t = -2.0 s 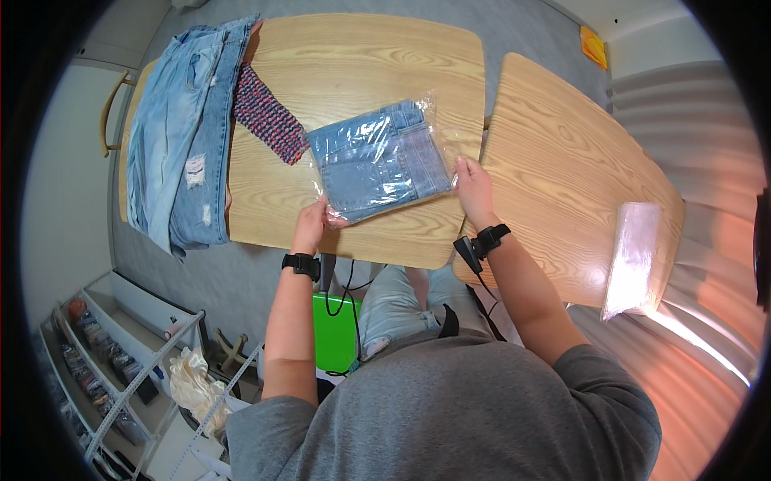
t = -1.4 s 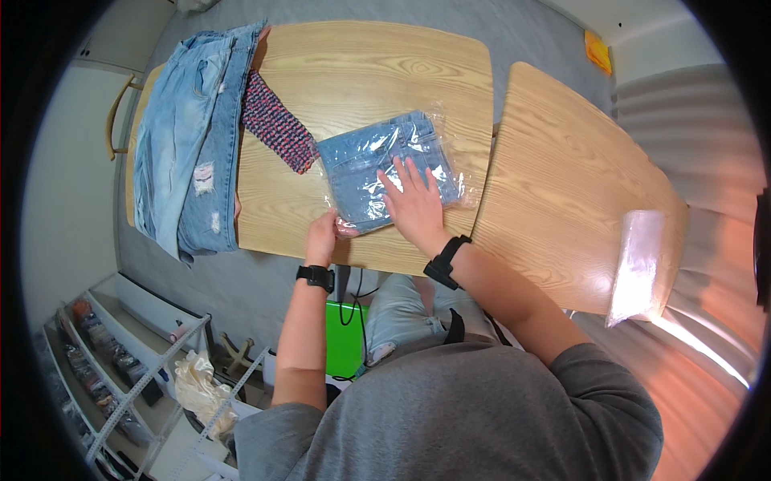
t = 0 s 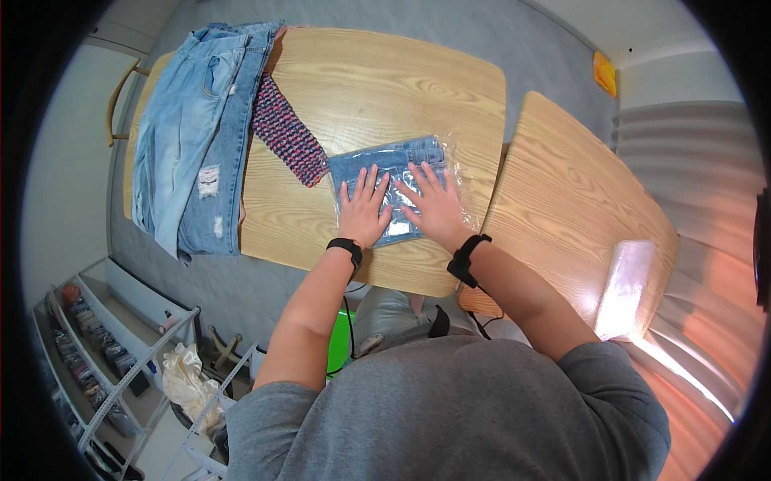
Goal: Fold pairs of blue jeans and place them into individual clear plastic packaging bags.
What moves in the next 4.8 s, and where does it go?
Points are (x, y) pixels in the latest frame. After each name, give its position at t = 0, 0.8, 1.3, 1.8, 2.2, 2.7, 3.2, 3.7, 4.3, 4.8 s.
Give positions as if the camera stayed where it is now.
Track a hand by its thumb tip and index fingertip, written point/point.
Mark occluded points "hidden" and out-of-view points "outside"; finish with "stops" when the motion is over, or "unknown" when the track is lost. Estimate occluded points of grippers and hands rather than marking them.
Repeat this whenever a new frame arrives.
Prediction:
folded blue jeans in clear plastic bag: (392, 190) (390, 184) (392, 187) (393, 193) (397, 198) (393, 170) (394, 194) (403, 224) (405, 217) (404, 215)
left hand: (388, 207)/(387, 175) (404, 220)/(394, 185) (402, 217)/(391, 183) (369, 246)/(366, 218) (357, 243)/(363, 211) (326, 186)/(313, 151) (340, 190)/(332, 176) (363, 219)/(341, 203) (398, 228)/(399, 194) (397, 229)/(397, 195)
right hand: (405, 209)/(399, 185) (406, 219)/(397, 195) (408, 218)/(400, 193) (443, 207)/(441, 189) (455, 204)/(449, 196) (441, 197)/(463, 154) (447, 185)/(455, 174) (443, 216)/(465, 200) (411, 226)/(407, 199) (411, 226)/(406, 199)

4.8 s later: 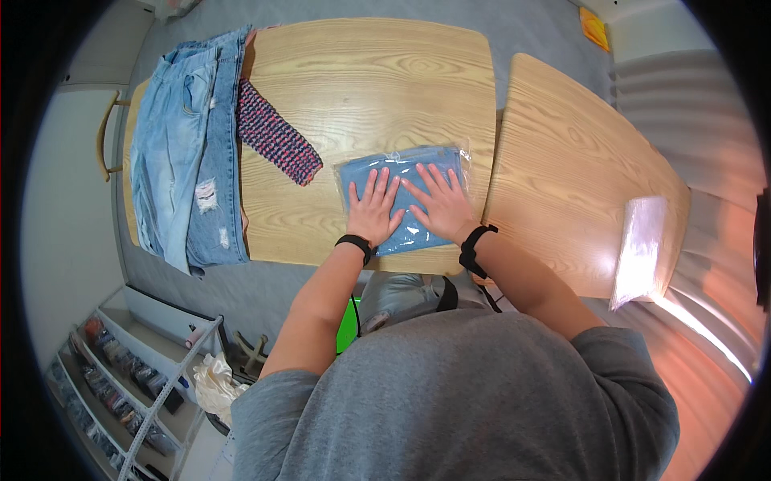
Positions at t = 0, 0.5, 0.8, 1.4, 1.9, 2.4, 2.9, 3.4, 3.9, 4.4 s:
folded blue jeans in clear plastic bag: (404, 198) (404, 203) (403, 199) (511, 191) (598, 164) (606, 154) stops
light blue elastic-waist jeans: (171, 150) (171, 150) (171, 150) (171, 150) (171, 150) (171, 150) (171, 150) (173, 164) (158, 164) (244, 227)
left hand: (401, 212)/(396, 178) (351, 205)/(330, 185) (360, 207)/(348, 198) (451, 182)/(441, 172) (545, 155)/(537, 131) (451, 161)/(442, 136) (271, 179)/(255, 166) (207, 199)/(194, 190) (187, 192)/(190, 195) (339, 288)/(344, 272)
right hand: (413, 207)/(405, 181) (455, 185)/(472, 157) (442, 180)/(449, 175) (534, 192)/(542, 182) (601, 173)/(616, 171) (576, 183)/(574, 161) (538, 215)/(541, 200) (483, 240)/(484, 222) (408, 236)/(410, 226) (341, 244)/(337, 233)

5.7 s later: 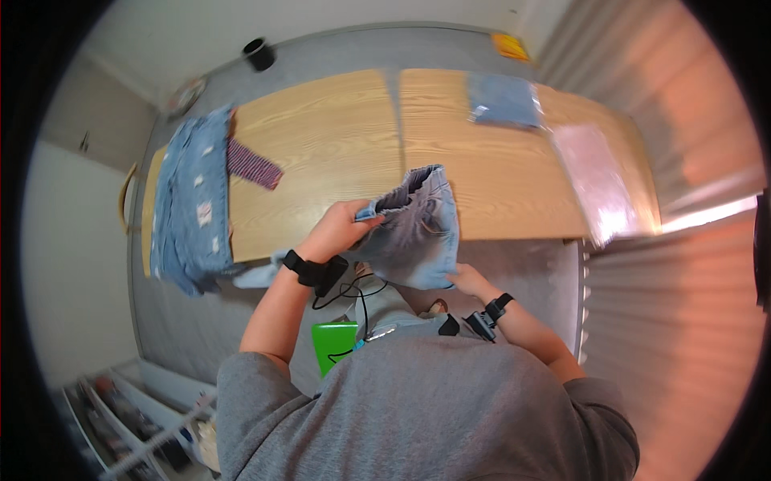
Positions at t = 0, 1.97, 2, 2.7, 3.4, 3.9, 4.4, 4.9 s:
light blue elastic-waist jeans: (410, 234) (574, 306) (569, 307) (547, 294) (545, 282) (545, 287) (546, 285) (527, 301)
left hand: (379, 219)/(371, 218) (603, 307)/(615, 276) (600, 300)/(613, 275) (543, 257)/(553, 245) (546, 245)/(558, 238) (533, 269)/(552, 238) (521, 265)/(534, 249) (536, 294)/(578, 255)
right hand: (443, 276)/(437, 270) (604, 291)/(610, 275) (601, 290)/(606, 275) (582, 305)/(593, 289) (579, 303)/(591, 301) (584, 304)/(593, 302) (584, 308)/(595, 312) (552, 298)/(565, 300)

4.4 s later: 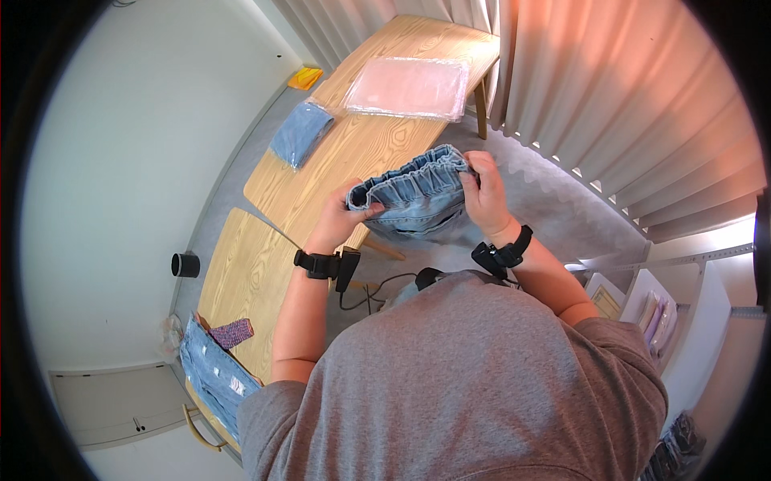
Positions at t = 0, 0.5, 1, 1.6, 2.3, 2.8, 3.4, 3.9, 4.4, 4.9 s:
light blue elastic-waist jeans: (413, 198) (413, 227) (419, 227) (382, 199) (327, 219) (331, 238) (300, 263) (290, 269) (290, 259) (295, 256)
left hand: (380, 212)/(378, 191) (405, 216)/(392, 156) (409, 206)/(405, 190) (331, 166)/(338, 141) (169, 235)/(162, 201) (188, 229)/(181, 211) (138, 346)/(132, 337) (222, 346)/(221, 344) (284, 314)/(270, 305) (305, 314)/(287, 304)
right hand: (458, 172)/(466, 163) (424, 201)/(429, 191) (424, 204)/(425, 190) (450, 224)/(450, 193) (444, 218)/(442, 215) (444, 240)/(440, 237) (435, 201)/(439, 198) (359, 156)/(365, 147) (369, 155)/(379, 144) (355, 158)/(370, 161)

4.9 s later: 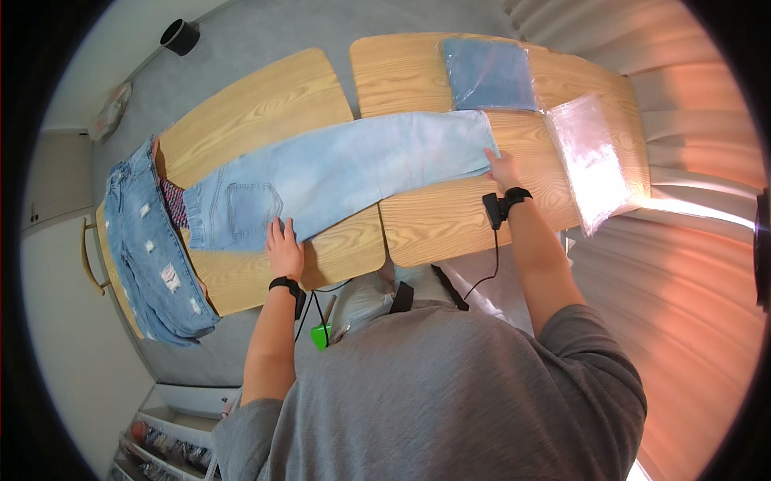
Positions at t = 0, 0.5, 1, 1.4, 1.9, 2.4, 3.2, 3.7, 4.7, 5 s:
light blue elastic-waist jeans: (337, 174) (358, 178) (349, 181) (336, 180) (332, 190) (333, 184) (353, 178) (364, 174) (321, 185) (322, 182)
left hand: (300, 243)/(287, 219) (315, 250)/(308, 225) (313, 248)/(307, 226) (309, 240)/(308, 230) (277, 248)/(280, 235) (277, 220)/(272, 221) (318, 234)/(316, 210) (316, 236)/(315, 210) (325, 232)/(321, 205) (327, 232)/(323, 204)
right hand: (486, 146)/(489, 157) (504, 161)/(511, 165) (494, 168)/(502, 160) (337, 237)/(324, 224) (354, 232)/(346, 224) (358, 198)/(366, 197) (502, 177)/(525, 171) (510, 167)/(512, 160) (378, 198)/(372, 172) (381, 205)/(371, 178)

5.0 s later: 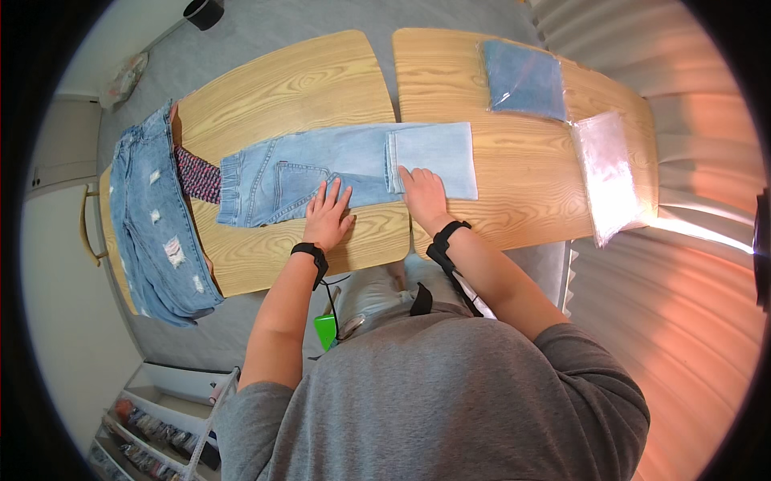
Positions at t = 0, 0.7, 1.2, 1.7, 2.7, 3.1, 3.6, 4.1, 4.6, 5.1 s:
light blue elastic-waist jeans: (349, 166) (347, 166) (373, 165) (376, 165) (366, 164) (379, 165) (383, 164) stops
left hand: (349, 218)/(348, 189) (349, 219)/(348, 188) (371, 221)/(372, 189) (381, 221)/(383, 190) (384, 220)/(386, 189) unknown
right hand: (408, 196)/(401, 167) (437, 189)/(452, 157) (488, 168)/(488, 165) (446, 177)/(447, 174) (452, 172)/(448, 164) (497, 168)/(493, 172) (490, 128)/(492, 128) (504, 176)/(503, 157) (495, 191)/(492, 170) (490, 185)/(495, 162)

